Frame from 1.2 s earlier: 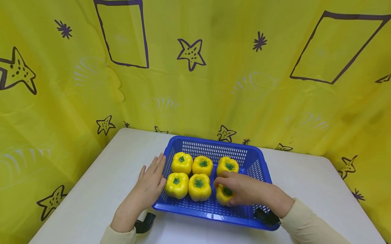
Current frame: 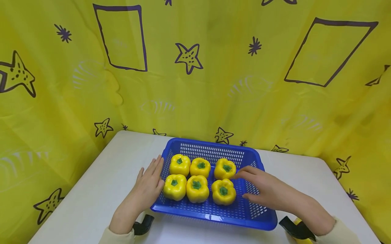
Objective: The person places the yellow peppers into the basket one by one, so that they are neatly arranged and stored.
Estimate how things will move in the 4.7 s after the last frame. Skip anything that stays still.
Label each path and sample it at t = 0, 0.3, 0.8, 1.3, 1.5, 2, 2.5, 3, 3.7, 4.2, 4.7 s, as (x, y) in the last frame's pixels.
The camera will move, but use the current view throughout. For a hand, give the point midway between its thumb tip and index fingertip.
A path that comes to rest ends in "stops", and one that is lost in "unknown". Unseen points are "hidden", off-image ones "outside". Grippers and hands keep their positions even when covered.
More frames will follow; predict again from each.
yellow bell pepper: (304, 231) (304, 231) (304, 231) (304, 231) (304, 231) (304, 231) (304, 232) (302, 228) (298, 224) stops
right hand: (240, 190) (249, 191) (266, 196) (280, 204) (284, 207) (290, 223) (295, 233) (294, 228) (290, 216) (291, 213) (289, 222)

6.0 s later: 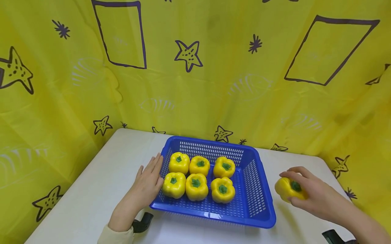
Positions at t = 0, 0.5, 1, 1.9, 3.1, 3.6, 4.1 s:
yellow bell pepper: (291, 189) (285, 182) (273, 177) (249, 175) (244, 181) stops
right hand: (288, 188) (281, 182) (270, 178) (247, 178) (241, 184) stops

